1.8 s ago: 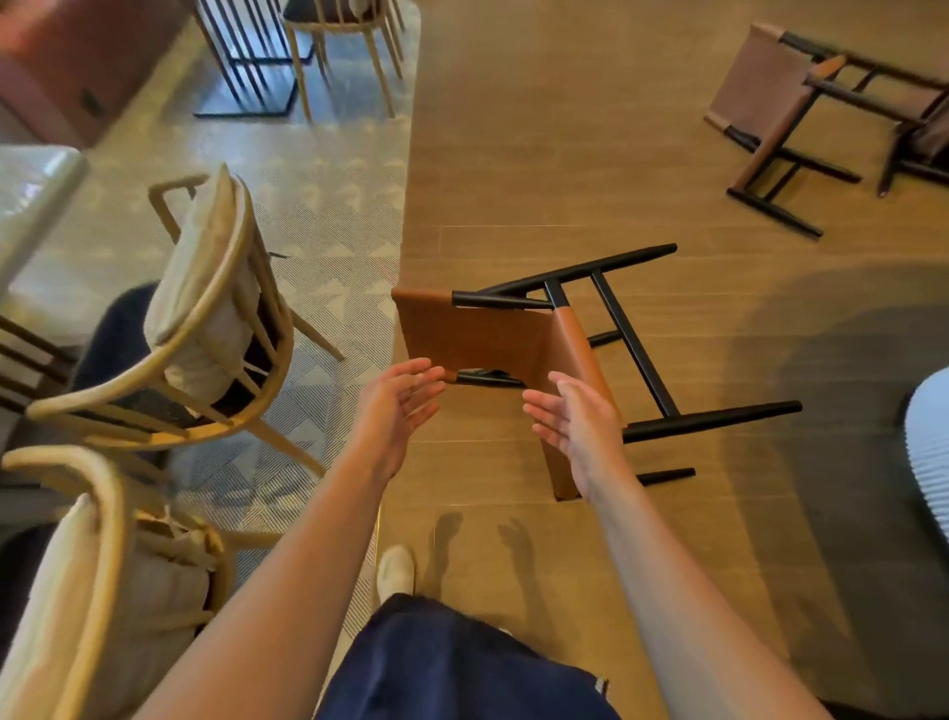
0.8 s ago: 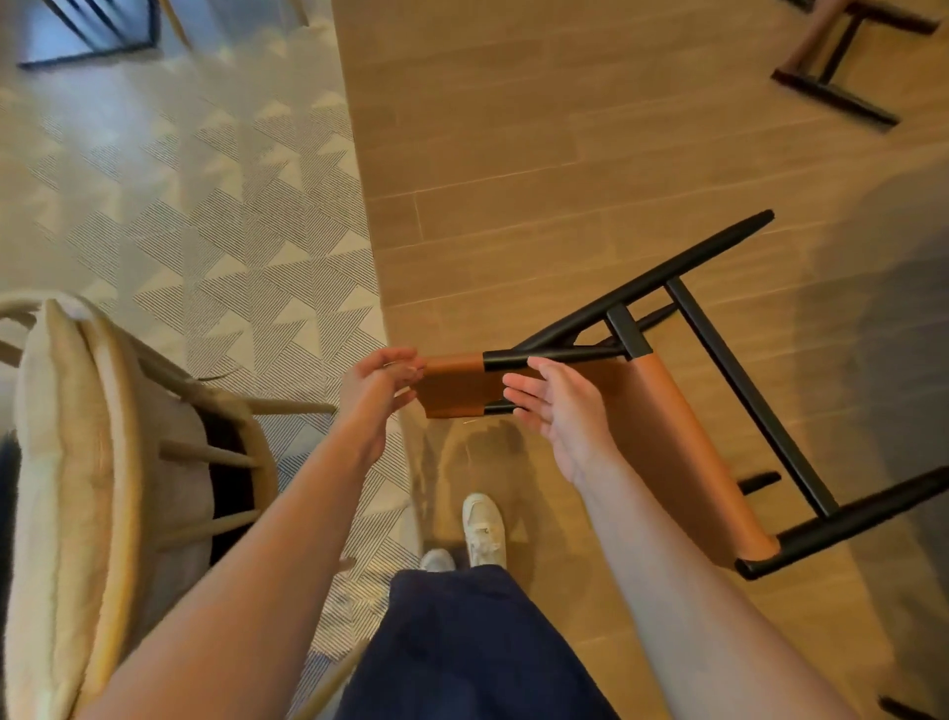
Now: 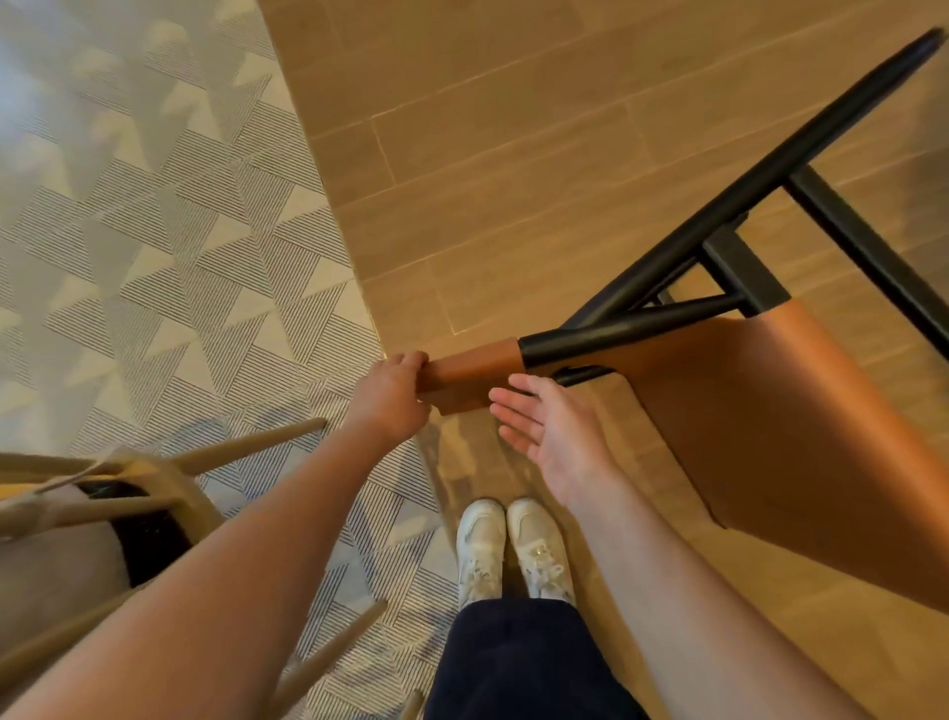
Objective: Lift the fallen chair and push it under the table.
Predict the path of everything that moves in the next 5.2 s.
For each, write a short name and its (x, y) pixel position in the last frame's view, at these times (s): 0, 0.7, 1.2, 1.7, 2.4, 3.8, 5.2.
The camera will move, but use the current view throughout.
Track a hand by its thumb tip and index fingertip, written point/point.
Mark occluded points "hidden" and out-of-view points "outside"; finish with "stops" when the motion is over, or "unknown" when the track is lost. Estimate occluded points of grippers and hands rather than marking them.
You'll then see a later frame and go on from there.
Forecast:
tan leather chair with black frame: (749, 393) (768, 390) (928, 370) outside outside outside outside
left hand: (423, 401)/(423, 355) (445, 404)/(443, 376) (619, 355)/(597, 319) outside unknown
right hand: (525, 378)/(507, 374) (535, 401)/(526, 395) (533, 481)/(579, 401) (803, 233)/outside outside outside outside

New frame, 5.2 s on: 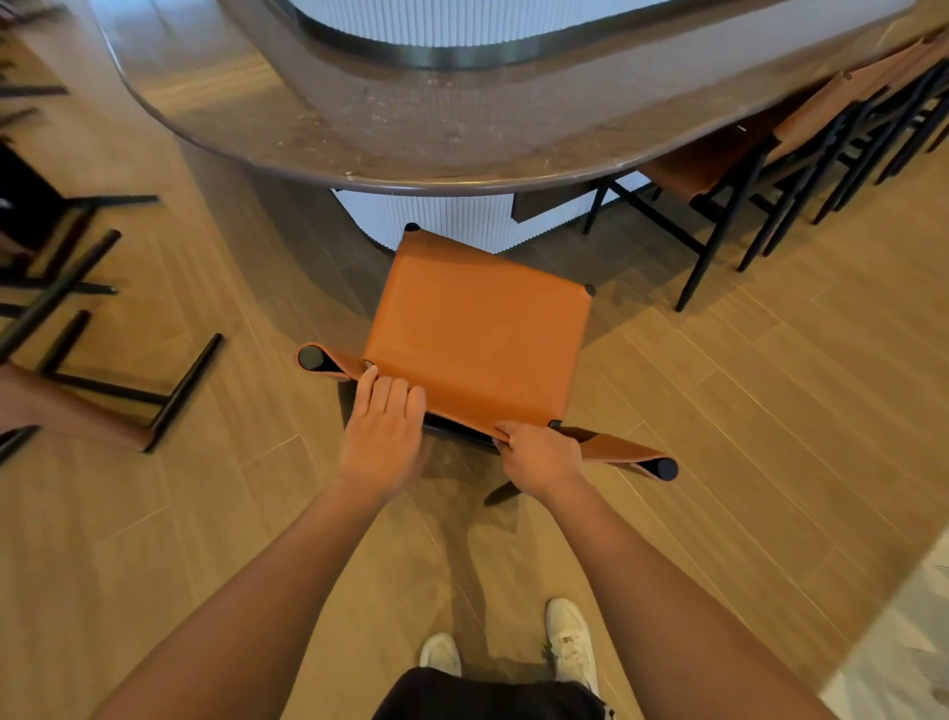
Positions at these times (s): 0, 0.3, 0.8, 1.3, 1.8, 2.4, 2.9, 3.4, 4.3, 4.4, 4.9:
tan leather chair with black frame: (474, 356) (438, 356) (413, 353) (380, 349) (352, 352) (352, 350) (374, 336) (391, 286) (384, 201) (400, 196) (550, 178)
left hand: (409, 434)/(406, 407) (381, 451)/(378, 408) (359, 433)/(348, 386) (326, 425)/(316, 371) (315, 437)/(302, 377) (276, 383)/(280, 395) (297, 368)/(303, 375) (321, 294)/(323, 304) (303, 191)/(299, 182) (326, 179)/(320, 170) (496, 137)/(489, 119)
right hand: (497, 433)/(494, 430) (478, 422)/(476, 432) (440, 411)/(447, 418) (402, 395)/(411, 404) (384, 401)/(387, 404) (433, 369)/(429, 404) (440, 350)/(437, 361) (449, 268)/(460, 273) (445, 181)/(446, 169) (466, 172)/(468, 154) (623, 155)/(618, 143)

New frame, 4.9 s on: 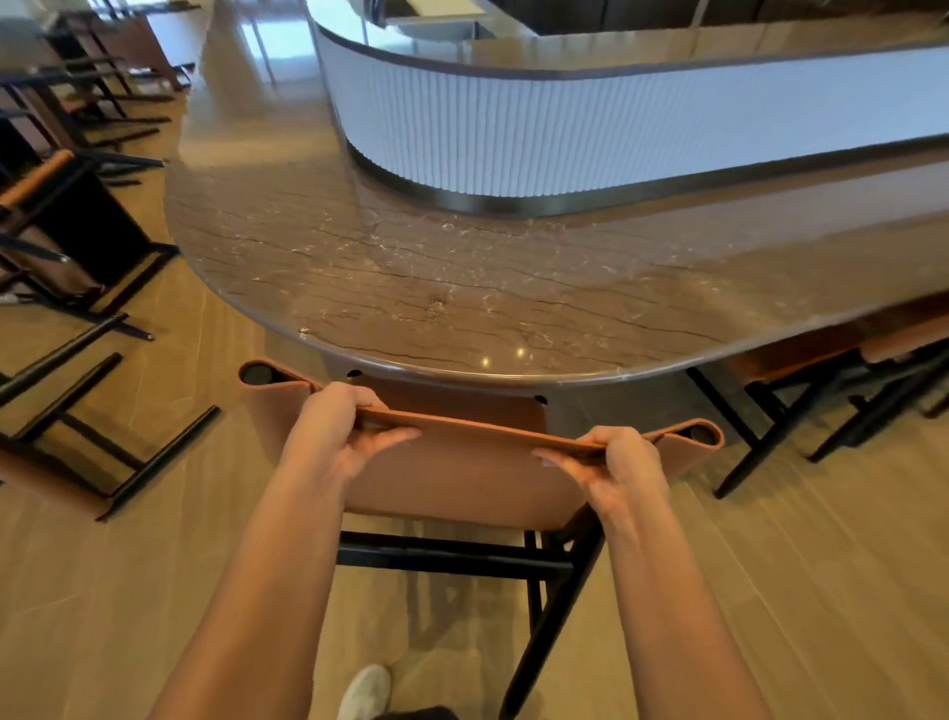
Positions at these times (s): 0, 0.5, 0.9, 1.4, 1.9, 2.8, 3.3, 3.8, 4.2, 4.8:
tan leather chair with black frame: (452, 475) (631, 489) (606, 471) (602, 489) (696, 482) (801, 322) (815, 328) (826, 364) (831, 396) (766, 384)
left hand: (386, 411)/(378, 389) (530, 440)/(525, 423) (510, 416)/(512, 408) (511, 434)/(510, 427) (577, 438)/(572, 423) (683, 311)/(687, 296) (696, 322)/(699, 309) (711, 348)/(711, 343) (731, 407)/(706, 391) (703, 408)/(689, 395)
right hand: (574, 450)/(576, 426) (708, 452)/(717, 431) (688, 434)/(695, 416) (692, 456)/(692, 436) (760, 450)/(768, 427) (829, 313)/(833, 295) (821, 309)/(826, 300) (830, 329)/(822, 326) (857, 388)/(853, 372) (810, 385)/(809, 370)

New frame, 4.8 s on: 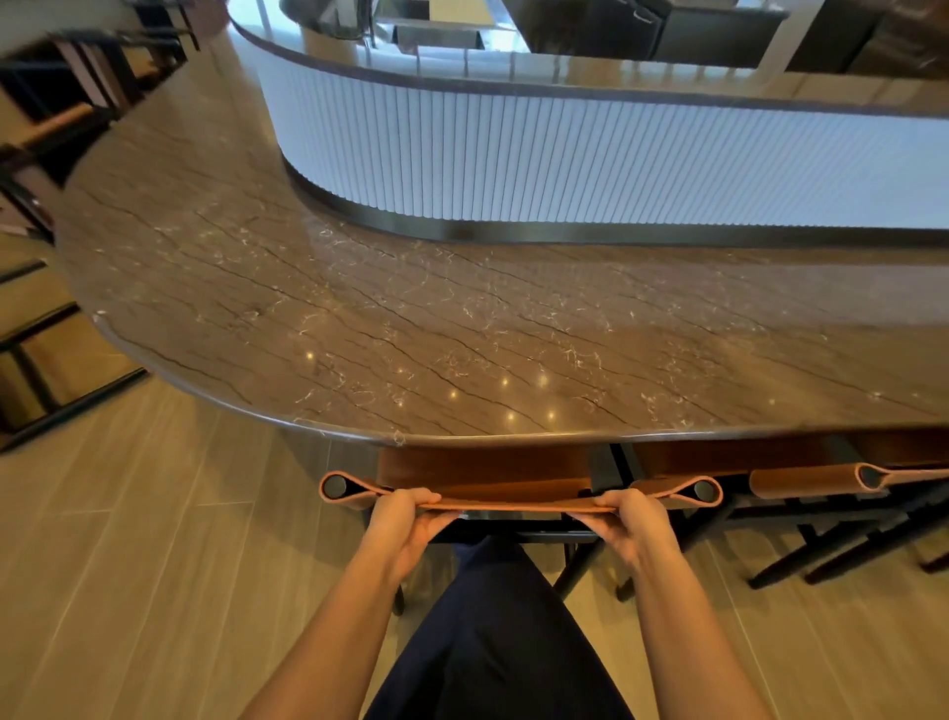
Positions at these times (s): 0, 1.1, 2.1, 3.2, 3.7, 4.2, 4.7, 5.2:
tan leather chair with black frame: (497, 497) (480, 510) (491, 502) (408, 421) stops
left hand: (436, 506)/(439, 484) (437, 509)/(440, 495) (437, 476)/(452, 484) outside outside outside outside outside
right hand: (594, 510)/(600, 490) (642, 512)/(648, 491) (641, 478)/(630, 488) outside outside outside outside outside

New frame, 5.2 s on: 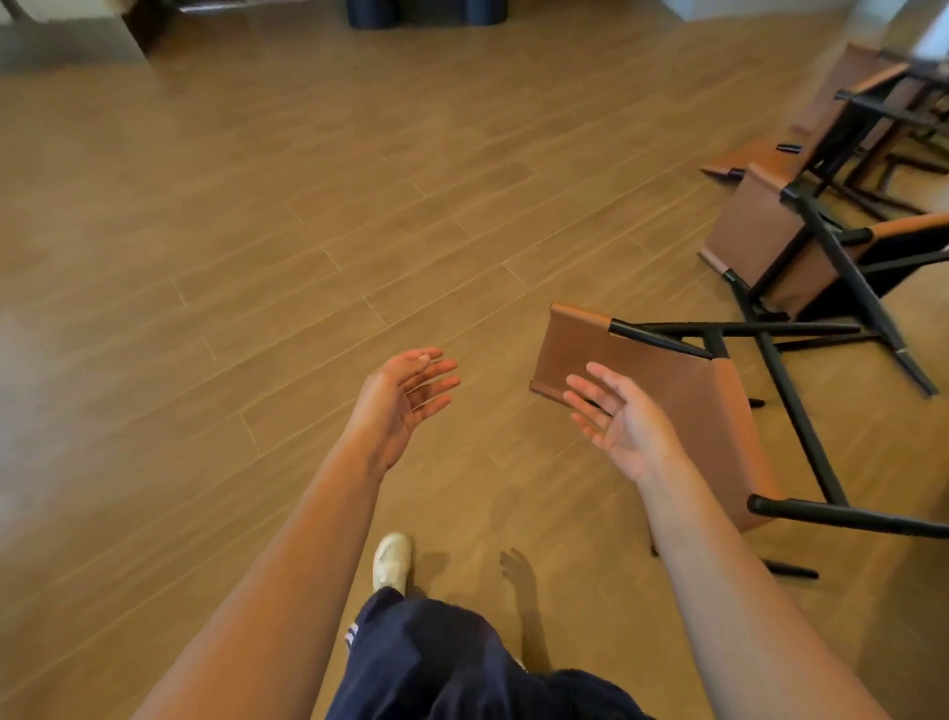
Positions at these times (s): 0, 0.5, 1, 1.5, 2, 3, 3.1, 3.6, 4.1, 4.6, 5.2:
tan leather chair with black frame: (697, 408) (697, 408) (697, 408) (697, 408) (697, 408) (697, 408) (697, 408) (680, 406) (684, 397) (683, 386) (720, 390)
left hand: (428, 360)/(443, 353) (450, 214)/(463, 211) (541, 147)/(550, 146) (574, 145)/(580, 144) (548, 171)/(555, 179) (543, 294)/(554, 300) (540, 309)/(555, 314) (558, 331)/(558, 330) (555, 317)/(557, 313) (564, 280)/(571, 280) (640, 258)/(651, 265)
right hand: (602, 374)/(586, 366) (560, 282)/(553, 276) (603, 209)/(598, 205) (599, 201)/(601, 199) (530, 226)/(539, 221) (529, 309)/(535, 309) (530, 320)/(535, 320) (539, 337)/(542, 334) (546, 326)/(550, 327) (542, 305)/(546, 310) (597, 295)/(608, 306)

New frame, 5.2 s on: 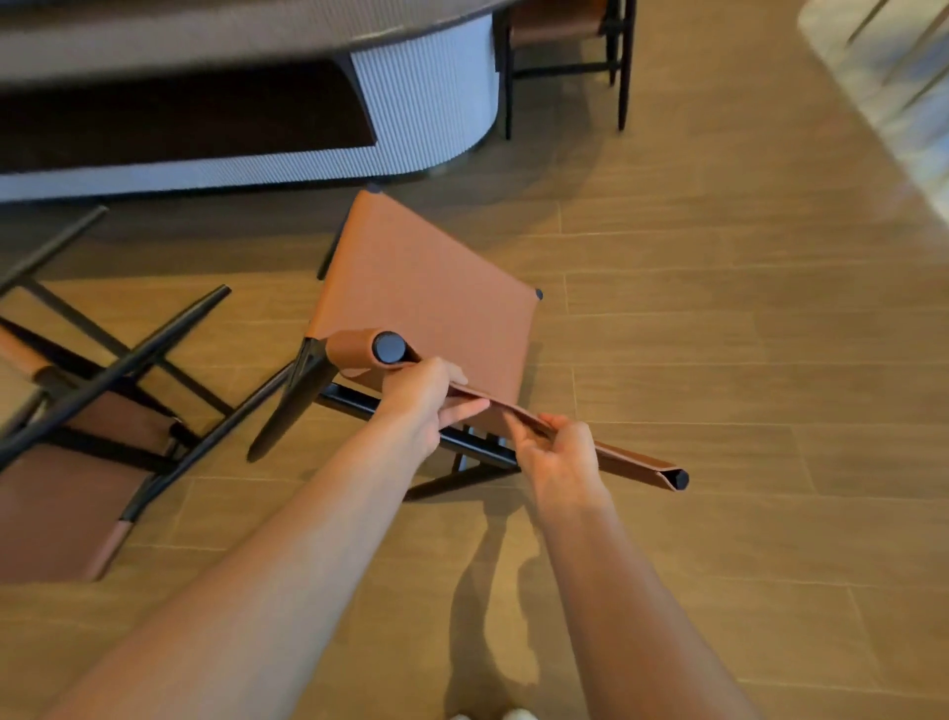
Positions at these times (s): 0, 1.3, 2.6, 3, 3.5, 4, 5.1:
tan leather chair with black frame: (423, 334) (327, 328) (326, 340) (327, 300) (320, 282) (324, 257) (314, 227)
left hand: (464, 383)/(462, 365) (180, 324)/(198, 316) (168, 333)/(203, 360) (152, 244)/(167, 263) (142, 185)/(153, 205) (133, 123)/(143, 143) (119, 64)/(147, 93)
right hand: (533, 416)/(526, 400) (279, 307)/(325, 276) (326, 291)/(335, 302) (290, 186)/(314, 209) (266, 149)/(265, 140) (259, 94)/(268, 109) (243, 35)/(249, 56)

